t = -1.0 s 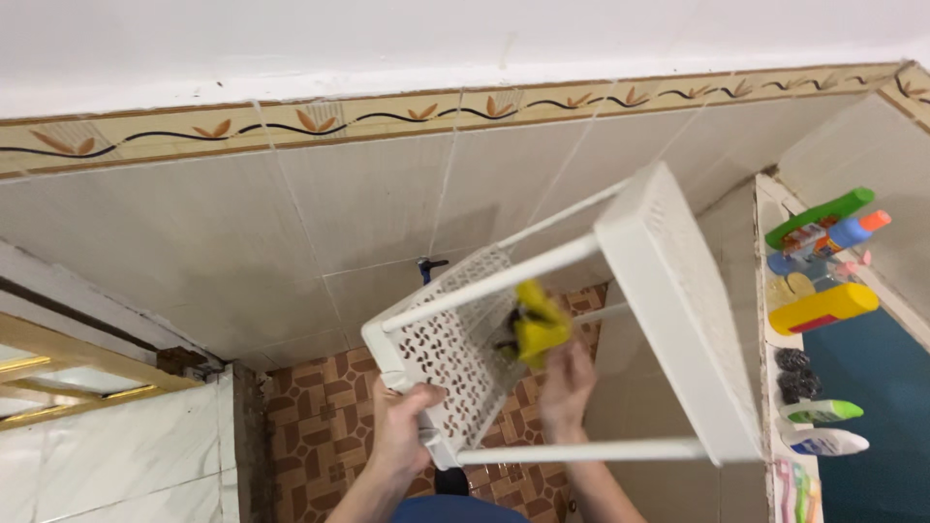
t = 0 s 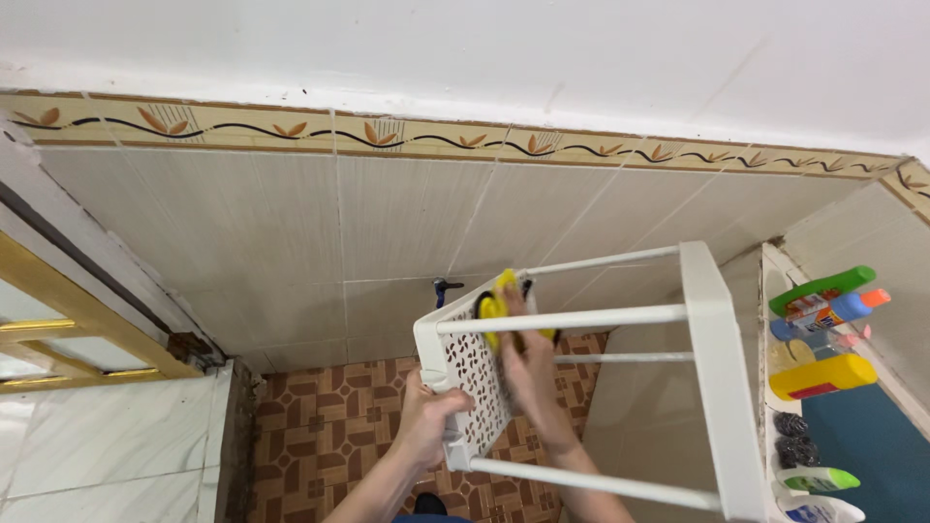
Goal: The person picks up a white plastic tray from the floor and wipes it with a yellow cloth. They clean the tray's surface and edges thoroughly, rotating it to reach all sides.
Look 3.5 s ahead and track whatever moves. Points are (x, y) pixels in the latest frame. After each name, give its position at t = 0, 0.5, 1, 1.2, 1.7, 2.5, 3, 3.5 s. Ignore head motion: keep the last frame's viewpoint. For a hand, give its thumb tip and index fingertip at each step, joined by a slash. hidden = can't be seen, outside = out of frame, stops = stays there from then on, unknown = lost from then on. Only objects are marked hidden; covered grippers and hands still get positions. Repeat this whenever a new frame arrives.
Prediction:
white plastic two-tier tray rack: (596, 370) (570, 330) (567, 319) (581, 333) (567, 345) (606, 370) (618, 382) (598, 327)
yellow cloth with black trim: (501, 308) (480, 338) (475, 358) (474, 346) (538, 282) (507, 303) (528, 266) (480, 364)
left hand: (467, 400)/(464, 369) (454, 352)/(456, 344) (434, 344)/(450, 336) (429, 352)/(446, 338) (440, 372)/(448, 354) (482, 394)/(482, 380) (476, 409)/(483, 392) (455, 360)/(457, 341)
right hand: (501, 323)/(500, 293) (468, 360)/(464, 327) (477, 381)/(457, 357) (475, 365)/(450, 343) (525, 289)/(522, 264) (500, 323)/(490, 297) (530, 273)/(537, 250) (464, 385)/(458, 374)

